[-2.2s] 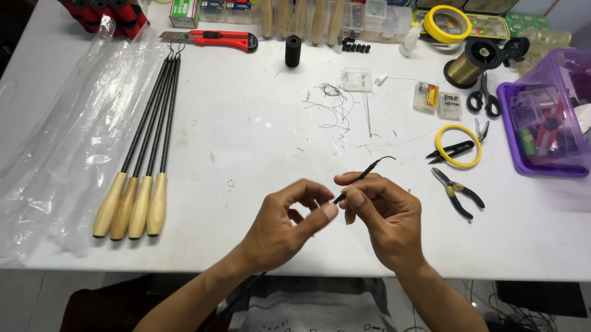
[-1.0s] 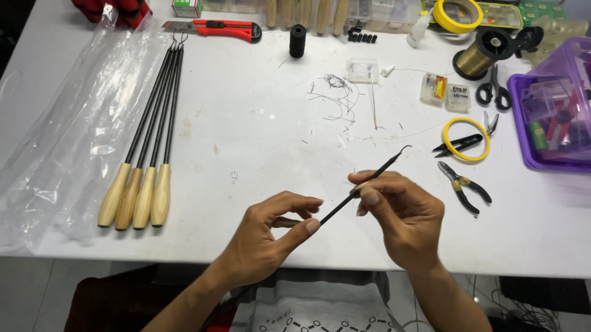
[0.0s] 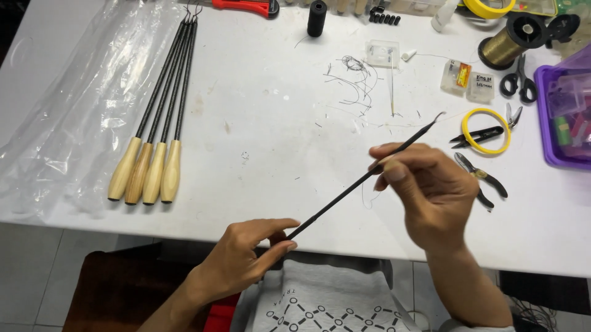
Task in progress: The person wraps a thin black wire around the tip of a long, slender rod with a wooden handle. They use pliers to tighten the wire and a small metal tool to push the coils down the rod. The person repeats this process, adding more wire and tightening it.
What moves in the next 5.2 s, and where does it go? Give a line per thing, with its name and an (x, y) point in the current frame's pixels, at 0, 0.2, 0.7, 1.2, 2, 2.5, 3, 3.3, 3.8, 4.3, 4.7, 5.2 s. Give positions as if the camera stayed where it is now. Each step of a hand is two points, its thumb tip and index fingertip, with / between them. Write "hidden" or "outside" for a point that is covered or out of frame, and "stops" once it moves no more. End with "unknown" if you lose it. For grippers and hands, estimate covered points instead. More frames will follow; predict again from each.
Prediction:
long black rod with wooden handle: (312, 219) (316, 215) (339, 189) (316, 210) (308, 207) (289, 199) (255, 216) (273, 179) (310, 171) (309, 195) (309, 214) (374, 143)
piece of thin black wire: (369, 196) (357, 201) (340, 200) (352, 195) (333, 201) (353, 201) (343, 201) (355, 200) (355, 200) (355, 200) (355, 200) (405, 128)
left hand: (294, 248)/(298, 222) (310, 228)/(320, 201) (314, 210)/(327, 194) (321, 213)/(321, 190) (319, 206)/(318, 191) (309, 186)/(309, 169) (328, 114)/(330, 88) (380, 12)/(369, 29) (426, 3)/(407, 19) (367, 105)/(366, 103) (365, 133)/(368, 132) (378, 151)/(377, 145)
right hand: (390, 167)/(387, 167) (363, 187)/(360, 184) (348, 197)/(345, 193) (362, 184)/(359, 180) (343, 190)/(339, 190) (365, 191)/(364, 192) (354, 195)/(347, 188) (266, 262)/(262, 238) (259, 241)/(293, 257) (294, 218)/(282, 229) (300, 223)/(325, 246) (443, 149)/(444, 125)

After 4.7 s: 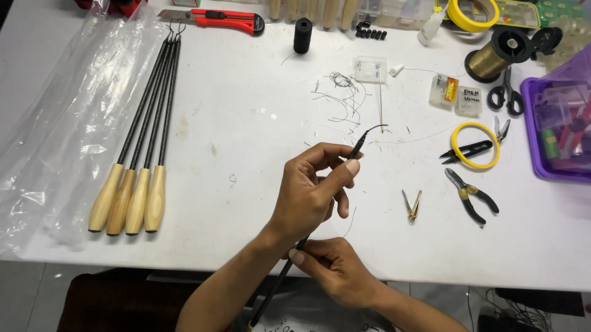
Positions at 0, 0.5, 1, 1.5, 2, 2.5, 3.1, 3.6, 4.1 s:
long black rod with wooden handle: (300, 245) (365, 170) (346, 200) (350, 202) (347, 202) (331, 223) (333, 224) (337, 227) (335, 231)
piece of thin black wire: (352, 222) (395, 168) (365, 146) (372, 153) (381, 151) (380, 159) (387, 166) (395, 170) (401, 165)
left hand: (355, 164)/(358, 161) (369, 180)/(368, 172) (369, 180)/(369, 174) (371, 184)/(360, 163) (370, 184)/(372, 160) (360, 185)/(374, 171) (362, 190)/(375, 174) (369, 194)/(382, 178) (374, 192)/(383, 171)
right hand: (292, 253)/(318, 275) (434, 178)/(435, 154) (393, 183)/(404, 178) (394, 186)/(405, 181) (391, 186)/(404, 180) (394, 193)/(390, 153) (397, 190)/(387, 162) (404, 186)/(386, 170) (431, 196)/(435, 153)

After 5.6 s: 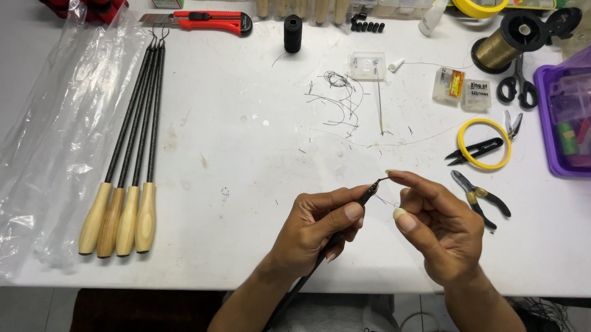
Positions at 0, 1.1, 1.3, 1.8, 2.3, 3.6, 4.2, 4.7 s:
long black rod with wooden handle: (325, 251) (330, 252) (332, 256) (378, 208) (370, 212) (372, 209) (374, 208) (379, 209)
left hand: (358, 209)/(375, 191) (360, 212)/(380, 197) (365, 216)/(383, 200) (377, 220)/(382, 200) (371, 205)/(373, 201) (363, 209)/(363, 208) (365, 209)/(364, 206) (368, 213)/(368, 211)
right hand: (400, 214)/(396, 173) (398, 208)/(391, 191) (395, 210)/(393, 190) (393, 200)/(396, 191) (384, 206)/(387, 200) (389, 211)/(386, 214) (392, 217)/(391, 218) (397, 221)/(394, 221)

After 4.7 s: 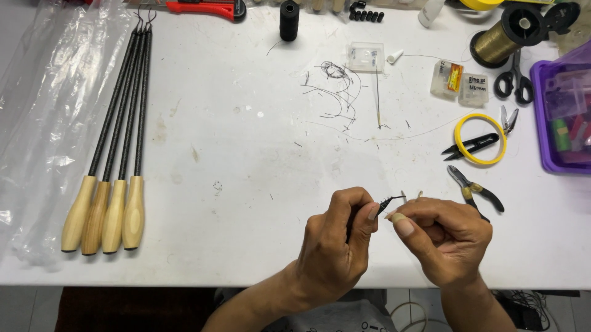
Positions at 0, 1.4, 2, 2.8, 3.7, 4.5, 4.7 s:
long black rod with wooden handle: (381, 207) (381, 207) (382, 213) (364, 232) (378, 201) (374, 202) (339, 243)
piece of thin black wire: (387, 204) (386, 204) (387, 208) (402, 196) (398, 204) stops
left hand: (371, 211)/(370, 209) (369, 210)/(369, 205) (372, 213)/(372, 211) (392, 219)/(381, 202) (373, 217)/(383, 193) (367, 211)/(382, 195) (362, 208)/(382, 195)
right hand: (399, 219)/(395, 219) (400, 221)/(395, 215) (392, 222)/(392, 215) (406, 199)/(406, 197) (431, 209)/(427, 214) (442, 211)/(439, 216) (441, 210)/(437, 214)

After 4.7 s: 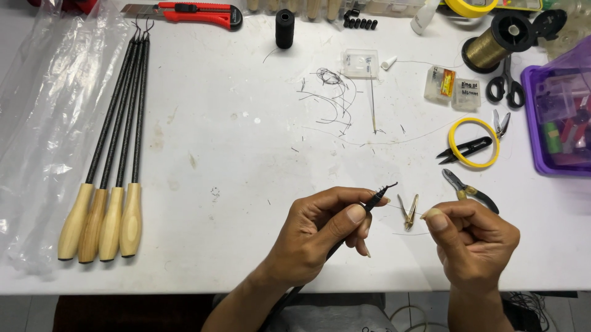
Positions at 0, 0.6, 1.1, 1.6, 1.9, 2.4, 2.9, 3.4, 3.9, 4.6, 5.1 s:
long black rod with wooden handle: (336, 246) (366, 208) (341, 248) (376, 210) (379, 210) (377, 213) (382, 211) (382, 212) (381, 212) (383, 213) (387, 214)
left hand: (358, 212)/(377, 199) (373, 220)/(378, 197) (369, 212)/(385, 213) (379, 222)/(379, 211) (377, 220)/(383, 213) (382, 229)/(387, 205) (379, 220)/(388, 215) (381, 223)/(394, 214) (381, 226)/(379, 218) (379, 222)/(385, 217) (379, 219)/(395, 227)
right hand: (436, 213)/(432, 216) (437, 212)/(435, 216) (432, 212)/(428, 216) (428, 220)/(429, 223) (430, 216)/(430, 221) (426, 215)/(425, 220) (420, 216)/(419, 221) (420, 220)/(421, 222) (425, 216)/(423, 220) (420, 218)/(422, 220) (415, 214)/(413, 218)

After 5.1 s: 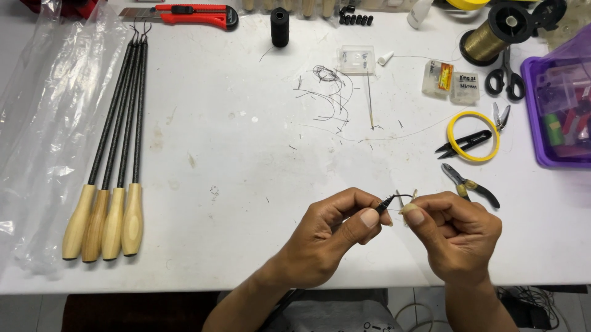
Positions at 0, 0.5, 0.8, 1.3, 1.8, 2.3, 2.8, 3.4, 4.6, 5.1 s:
long black rod with wooden handle: (380, 208) (351, 222) (349, 223) (347, 221) (341, 220) (355, 198) (354, 194) (355, 195) (344, 209) (344, 209)
piece of thin black wire: (394, 211) (387, 208) (387, 206) (393, 165) (358, 196) (364, 191) (358, 189) (308, 173) (361, 188) (361, 188)
gold metal nail clipper: (407, 200) (407, 200) (407, 200) (407, 200) (407, 200) (407, 200) (409, 204) (410, 206) (387, 203) (386, 207)
left hand: (372, 214)/(389, 221) (383, 214)/(374, 204) (381, 209)/(379, 205) (374, 207)/(377, 201) (371, 202)/(373, 200) (372, 201)/(373, 202) (368, 198)/(371, 197) (371, 198)/(372, 197) (370, 197)/(372, 191) (369, 198)/(372, 190)
right hand: (411, 209)/(409, 213) (402, 208)/(402, 210) (401, 210)/(403, 214) (370, 208)/(364, 186) (368, 193)/(359, 191) (408, 198)/(408, 188) (396, 207)/(413, 202) (424, 228)/(461, 184) (393, 229)/(421, 203) (391, 228)/(420, 209)

